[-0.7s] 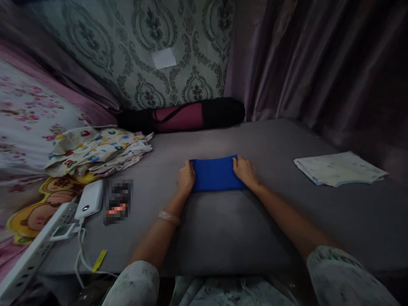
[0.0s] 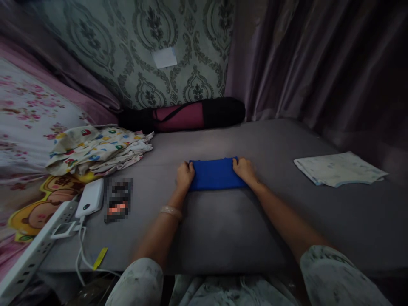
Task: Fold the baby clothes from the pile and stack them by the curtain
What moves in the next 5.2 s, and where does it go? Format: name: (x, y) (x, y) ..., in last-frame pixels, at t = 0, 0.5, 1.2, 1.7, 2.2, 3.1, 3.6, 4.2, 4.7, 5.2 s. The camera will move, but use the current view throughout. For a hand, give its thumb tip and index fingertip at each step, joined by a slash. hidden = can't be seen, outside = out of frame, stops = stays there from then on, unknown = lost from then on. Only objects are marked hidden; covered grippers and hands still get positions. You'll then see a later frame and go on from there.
left hand: (191, 163)/(189, 166) (210, 174)/(206, 166) (203, 174)/(193, 165) (205, 168)/(198, 160) (205, 169)/(198, 161) (181, 159)/(187, 157) (172, 159)/(180, 157) (188, 160)/(192, 156) (207, 171)/(202, 163) (206, 169)/(196, 159)
right hand: (235, 160)/(238, 163) (211, 176)/(208, 167) (225, 169)/(232, 160) (222, 168)/(228, 158) (221, 168)/(227, 159) (205, 174)/(208, 164) (189, 173)/(192, 162) (201, 170)/(204, 160) (212, 172)/(213, 163) (220, 167)/(228, 157)

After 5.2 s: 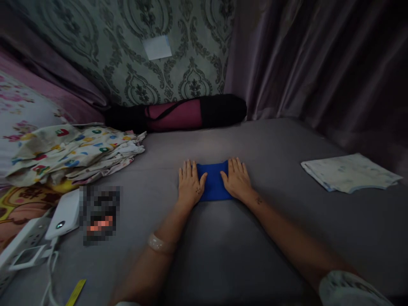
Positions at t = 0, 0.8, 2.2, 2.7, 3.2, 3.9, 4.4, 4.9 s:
blue baby T-shirt: (214, 181) (216, 181) (217, 150) (216, 177) stops
left hand: (205, 174)/(194, 162) (197, 169)/(197, 166) (193, 148)/(198, 139) (187, 197)/(201, 191) (212, 168)/(209, 157) (214, 169)/(209, 160) (214, 168)/(211, 159) (213, 168)/(208, 159)
right hand: (221, 171)/(229, 160) (229, 163)/(229, 160) (243, 147)/(236, 143) (251, 188)/(238, 187) (218, 169)/(217, 158) (219, 170)/(217, 161) (218, 169)/(216, 160) (220, 167)/(219, 157)

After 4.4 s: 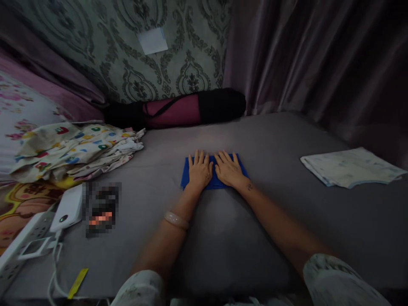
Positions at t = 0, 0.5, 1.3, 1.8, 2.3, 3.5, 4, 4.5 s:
blue baby T-shirt: (214, 172) (214, 172) (214, 172) (215, 173) (215, 174) (373, 161) (364, 166) (356, 167)
left hand: (212, 163)/(209, 155) (211, 163)/(206, 155) (202, 164)/(191, 158) (190, 168)/(186, 173) (198, 163)/(193, 163) (334, 164)/(319, 146) (327, 169)/(309, 152) (323, 176)/(308, 160)
right hand: (216, 165)/(214, 155) (218, 163)/(217, 153) (224, 163)/(228, 154) (240, 163)/(238, 166) (232, 168)/(231, 167) (405, 152)/(394, 145) (392, 158)/(381, 148) (388, 164)/(387, 160)

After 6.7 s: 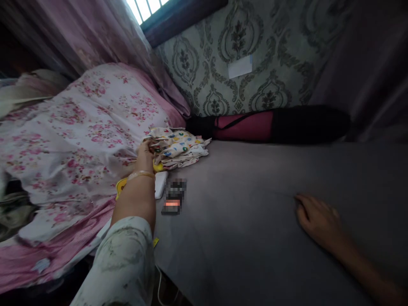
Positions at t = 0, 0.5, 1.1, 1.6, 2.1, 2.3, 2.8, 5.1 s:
white baby shirt with colorful letters: (172, 144) (259, 166) (291, 156) (368, 235) (339, 230) (341, 235) (337, 220) (334, 106)
left hand: (157, 138)/(155, 138) (263, 146)/(263, 142) (295, 103)/(294, 106) (309, 174)/(306, 178) (326, 184)/(318, 189) (326, 180)/(313, 191) (299, 182)/(291, 174) (292, 30)/(285, 38)
right hand: (299, 206)/(294, 197) (309, 203)/(309, 187) (343, 177)/(343, 157) unknown

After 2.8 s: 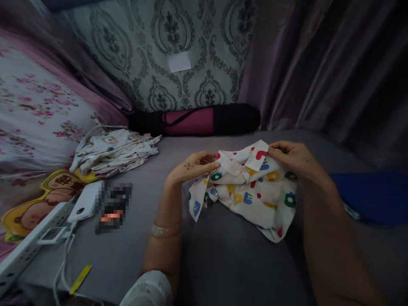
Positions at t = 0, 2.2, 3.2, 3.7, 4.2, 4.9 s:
white baby shirt with colorful letters: (245, 187) (232, 102) (243, 117) (255, 105) (247, 200) (230, 212)
left hand: (220, 165)/(219, 159) (190, 30)/(191, 37) (195, 55)/(197, 56) (168, 9)/(175, 16) unknown
right hand: (265, 149)/(265, 152) (331, 12)/(314, 20) (339, 24)/(321, 33) outside unknown

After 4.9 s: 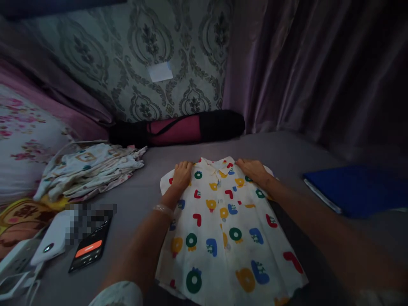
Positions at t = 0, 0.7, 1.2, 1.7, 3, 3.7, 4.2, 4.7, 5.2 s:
white baby shirt with colorful letters: (224, 221) (222, 216) (221, 212) (221, 203) (219, 208) stops
left hand: (190, 168)/(192, 166) (200, 161)/(199, 163) (187, 163)/(182, 167) unknown
right hand: (238, 164)/(240, 166) (227, 160)/(228, 163) (241, 159)/(246, 162) (268, 168)/(269, 171) (268, 224)/(266, 226) (221, 186)/(222, 175) (237, 236)/(227, 214) (261, 291)/(246, 284) (228, 178)/(231, 169)

